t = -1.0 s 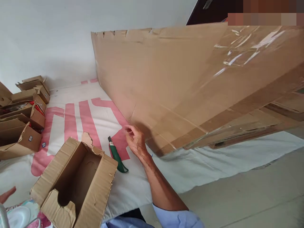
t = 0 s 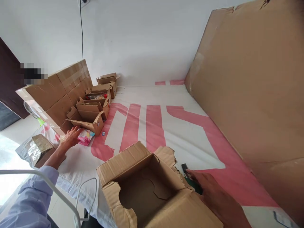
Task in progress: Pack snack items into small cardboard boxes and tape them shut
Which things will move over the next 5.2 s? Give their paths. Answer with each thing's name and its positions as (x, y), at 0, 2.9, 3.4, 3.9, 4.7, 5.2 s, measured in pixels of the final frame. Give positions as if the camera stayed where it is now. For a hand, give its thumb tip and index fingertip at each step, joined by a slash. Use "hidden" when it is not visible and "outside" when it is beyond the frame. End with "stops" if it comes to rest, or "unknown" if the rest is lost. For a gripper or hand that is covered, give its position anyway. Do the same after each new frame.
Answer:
empty open cardboard box with torn flaps: (150, 193) (109, 145) (107, 153) (104, 147) (98, 154) (98, 154)
left hand: (78, 138)/(85, 129) (88, 137)/(85, 132) (98, 147)/(90, 132) (99, 144)/(95, 138) (90, 146)/(87, 136) (82, 196)/(83, 189)

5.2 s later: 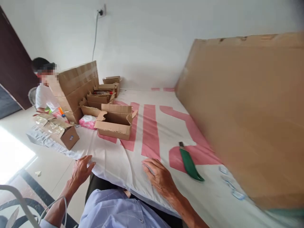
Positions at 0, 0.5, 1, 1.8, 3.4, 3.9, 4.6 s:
green utility knife: (190, 164) (190, 164) (190, 164) (190, 164) (190, 164) (185, 157) (137, 136)
small cardboard box with taped top: (63, 134) (63, 134) (76, 141) (107, 158) (127, 153) (123, 152) (123, 153)
left hand: (92, 162)/(92, 159) (48, 130)/(45, 132) unknown
right hand: (143, 165)/(138, 165) (138, 162)/(134, 164) (133, 161)/(129, 162) (124, 172)/(127, 146) outside/(135, 207) (185, 165)/(188, 165) (143, 137)/(146, 146)

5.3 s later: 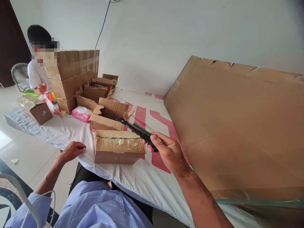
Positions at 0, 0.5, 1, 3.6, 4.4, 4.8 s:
green utility knife: (142, 133) (140, 134) (137, 135) (170, 136) (153, 148) (152, 151)
small cardboard box with taped top: (119, 147) (119, 147) (119, 147) (118, 146) (121, 144) (116, 140)
small blue and white label: hidden (83, 144) (76, 141) hidden hidden hidden
left hand: (85, 152)/(87, 150) (85, 145)/(86, 143) (80, 135)/(78, 138) (98, 142)/(100, 132) (102, 150)/(100, 123) (98, 142)/(99, 118)
right hand: (150, 134)/(146, 143) (147, 134)/(143, 143) (144, 135)/(141, 145) (176, 135)/(171, 139) (147, 146)/(143, 142) (151, 151)/(153, 154)

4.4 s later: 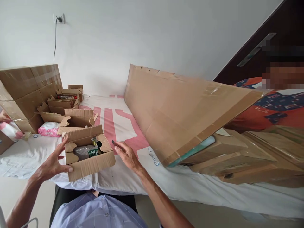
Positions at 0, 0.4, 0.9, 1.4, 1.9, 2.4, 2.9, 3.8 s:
green utility knife: (119, 147) (122, 149) (126, 151) (128, 157) (130, 163) stops
left hand: (74, 167)/(69, 138) (70, 159)/(69, 134) (69, 158)/(69, 136) (72, 162)/(72, 137) (78, 153)/(72, 139) (63, 149)/(68, 139) (69, 152)/(68, 141) (71, 158)/(69, 142)
right hand: (115, 147)/(112, 143) (121, 150)/(124, 151) (126, 146)/(119, 151) unknown

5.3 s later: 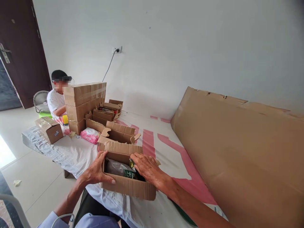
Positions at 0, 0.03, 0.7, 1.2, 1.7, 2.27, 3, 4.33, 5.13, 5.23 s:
small cardboard box with taped top: (127, 172) (128, 173) (127, 174) (130, 174) (130, 174) (130, 174) (130, 174) (130, 174) (131, 190) (131, 190)
green and clear bag of beans: (124, 170) (124, 170) (127, 168) (137, 146) (134, 140) (129, 135) (130, 138) (147, 140) (182, 116) (178, 119)
left hand: (116, 186)/(108, 151) (116, 186)/(108, 151) (116, 185)/(111, 151) (111, 160)/(106, 138) (127, 154)/(125, 146) (124, 152)/(123, 143) (121, 148)/(121, 144) (135, 154)/(134, 147) (111, 167)/(116, 153) (113, 168)/(116, 154)

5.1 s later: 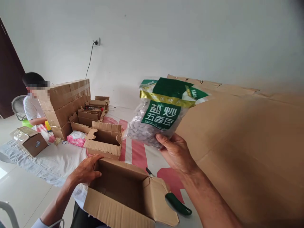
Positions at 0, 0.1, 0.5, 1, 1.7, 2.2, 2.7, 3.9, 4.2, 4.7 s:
empty open cardboard box with torn flaps: (105, 139) (105, 139) (105, 139) (112, 141) (110, 141) (110, 141) (110, 141) (101, 128) (98, 124) (78, 133)
pink and white wipes pack: (77, 139) (77, 139) (77, 139) (77, 139) (77, 139) (82, 133) (85, 128) (84, 129) hidden hidden
green and clear bag of beans: (161, 114) (157, 118) (162, 124) (166, 112) (169, 132) (163, 144) (160, 147) (154, 145) (155, 145) (148, 140)
left hand: (100, 176)/(105, 158) (102, 177)/(105, 159) (89, 152)/(86, 149) (93, 150)/(93, 146) (82, 149)/(76, 137) (86, 138)/(81, 129) (89, 133)/(84, 126) unknown
right hand: (155, 134)/(153, 129) (152, 136)/(149, 133) (156, 139)/(155, 136) (157, 131)/(157, 130) (160, 144)/(161, 144) (156, 154)/(157, 156) (153, 158)/(154, 159) (152, 156)/(151, 157) (152, 156)/(152, 157) (146, 151)/(148, 151)

